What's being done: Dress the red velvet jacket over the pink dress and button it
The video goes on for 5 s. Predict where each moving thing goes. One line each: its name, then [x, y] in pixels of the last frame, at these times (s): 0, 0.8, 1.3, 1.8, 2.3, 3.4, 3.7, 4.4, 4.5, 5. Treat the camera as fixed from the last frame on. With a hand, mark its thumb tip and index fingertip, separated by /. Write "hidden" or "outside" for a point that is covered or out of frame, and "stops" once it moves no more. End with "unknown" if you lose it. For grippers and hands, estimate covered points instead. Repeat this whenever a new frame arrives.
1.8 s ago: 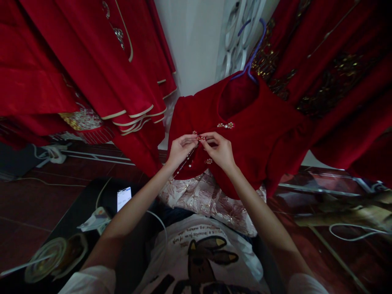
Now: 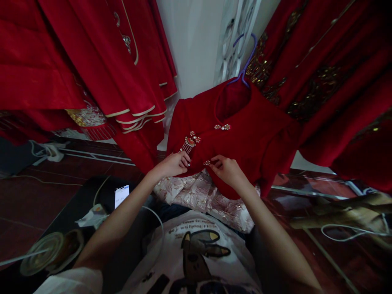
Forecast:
left hand: [187, 168]/[189, 162] [193, 166]/[196, 164] [196, 166]/[198, 166] [191, 160]/[192, 153] [197, 169]/[198, 164] [197, 166]/[197, 166] [198, 166]/[198, 167] [198, 140]/[198, 140] [198, 139]/[199, 140] [221, 132]/[224, 126]
right hand: [212, 163]/[210, 161] [202, 166]/[204, 162] [201, 165]/[201, 163] [204, 170]/[205, 162] [207, 169]/[207, 164] [202, 166]/[204, 164] [202, 167]/[204, 165] [211, 172]/[214, 169] [208, 172]/[210, 169] [219, 187]/[219, 181]

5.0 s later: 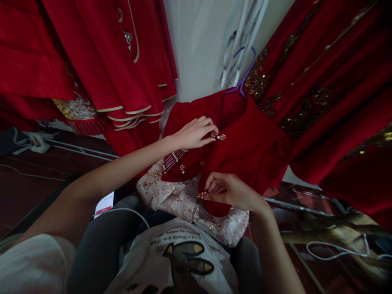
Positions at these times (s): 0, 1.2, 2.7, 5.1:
red velvet jacket: [225, 149] [231, 148] [234, 113] [258, 202]
pink brocade dress: [187, 203] [187, 203] [187, 203] [204, 185]
left hand: [214, 141]/[218, 135] [221, 135]/[219, 136] [181, 117]/[190, 95] [196, 136]/[192, 139]
right hand: [206, 198]/[207, 192] [224, 169]/[221, 162] [263, 125]/[282, 119] unknown

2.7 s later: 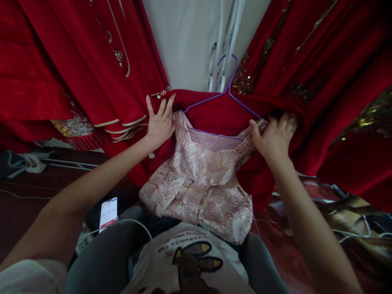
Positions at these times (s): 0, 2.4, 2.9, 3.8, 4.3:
red velvet jacket: [224, 116] [256, 195] stops
left hand: [176, 124]/[182, 103] [192, 140]/[189, 143] [193, 142]/[189, 144] [158, 129]/[157, 130] [165, 113]/[165, 117]

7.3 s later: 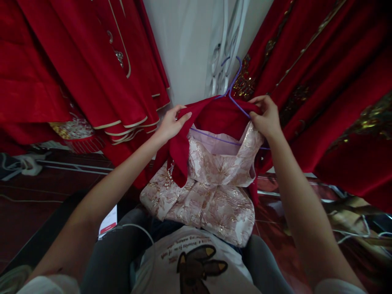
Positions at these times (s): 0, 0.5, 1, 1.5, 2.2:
red velvet jacket: [211, 116] [218, 117] [221, 122] [227, 144] [222, 150]
left hand: [192, 113]/[189, 114] [189, 110]/[187, 111] [191, 124]/[187, 120] [203, 141]/[209, 135] [208, 145]/[209, 141]
right hand: [251, 115]/[250, 103] [292, 111]/[289, 101] [256, 150]/[261, 146] [205, 150]/[210, 142] [216, 141]/[217, 138]

